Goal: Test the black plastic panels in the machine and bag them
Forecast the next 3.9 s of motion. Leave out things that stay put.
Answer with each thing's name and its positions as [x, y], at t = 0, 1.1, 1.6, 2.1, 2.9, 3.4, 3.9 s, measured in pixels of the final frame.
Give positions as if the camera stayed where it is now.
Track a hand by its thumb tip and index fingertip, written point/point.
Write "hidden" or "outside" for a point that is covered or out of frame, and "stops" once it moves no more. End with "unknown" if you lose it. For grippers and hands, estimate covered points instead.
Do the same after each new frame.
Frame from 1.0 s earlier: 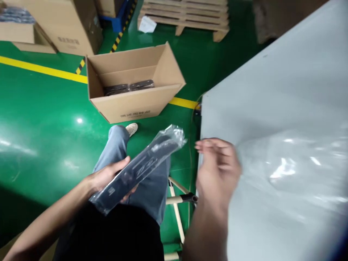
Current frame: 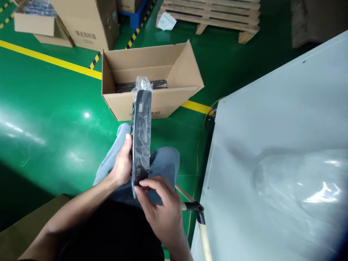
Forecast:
black plastic panel in clear bag: [141, 139] [169, 185] [164, 179] [156, 188] [136, 197] [131, 203] hidden
right hand: [139, 184]/[139, 186] [203, 154]/[209, 146] [216, 155]/[212, 157] [227, 154]/[212, 158] [190, 167]/[186, 165] [173, 181]/[174, 178] [166, 174]/[165, 178]

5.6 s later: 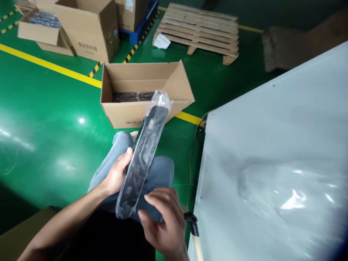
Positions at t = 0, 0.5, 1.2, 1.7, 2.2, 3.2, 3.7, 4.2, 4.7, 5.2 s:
black plastic panel in clear bag: [142, 158] [155, 182] [149, 193] [134, 208] [133, 206] [138, 201] [147, 196] [146, 188] [156, 194] [158, 196]
left hand: [132, 144]/[147, 160] [145, 181]/[154, 181] [138, 183]/[144, 182] [133, 187]/[126, 205] [134, 183]/[121, 199] unknown
right hand: [144, 203]/[143, 197] [162, 180]/[163, 179] [184, 178]/[187, 173] [202, 184]/[209, 196] [207, 185]/[203, 190] [181, 193]/[183, 188] [178, 201]/[180, 192] [195, 201]/[204, 195] [164, 193]/[174, 167] [173, 184]/[169, 171]

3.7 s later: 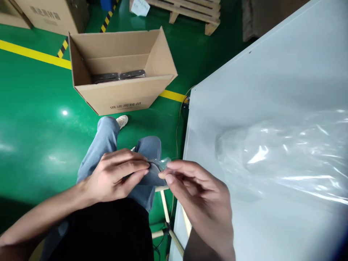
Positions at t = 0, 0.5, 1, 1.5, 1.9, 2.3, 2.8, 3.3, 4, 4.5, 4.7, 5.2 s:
black plastic panel in clear bag: [133, 174] [133, 167] [144, 170] [145, 172] [142, 175] [122, 130] [87, 113] [67, 124] [108, 143] [133, 153] [145, 159] [150, 134]
left hand: [146, 171]/[152, 168] [134, 173]/[133, 165] [137, 181]/[137, 155] [139, 175]/[144, 174] [133, 166]/[146, 177] [109, 121]/[135, 139] [78, 126]/[119, 126] [41, 137]/[96, 118] [115, 152]/[115, 138] [135, 163]/[134, 152] [116, 149]/[131, 149] [132, 159]/[145, 156]
right hand: [163, 173]/[165, 164] [180, 169]/[188, 163] [151, 168]/[160, 142] [159, 158]/[156, 146] [172, 148]/[176, 134] [131, 172]/[136, 162] [122, 170]/[119, 162] [123, 168]/[129, 162] [165, 149]/[167, 147] [153, 150]/[155, 150] [166, 142]/[168, 138] [141, 162]/[154, 137]

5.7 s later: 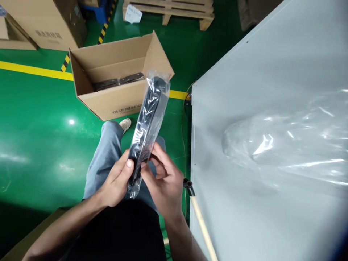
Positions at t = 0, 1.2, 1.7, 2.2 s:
black plastic panel in clear bag: [147, 129] [152, 134] [125, 118] [119, 120]
left hand: [131, 158]/[146, 151] [132, 165]/[143, 150] [117, 142]/[135, 142] [107, 130]/[133, 134]
right hand: [142, 162]/[151, 138] [152, 157]/[151, 146] [139, 170]/[140, 160] [143, 174]/[142, 165]

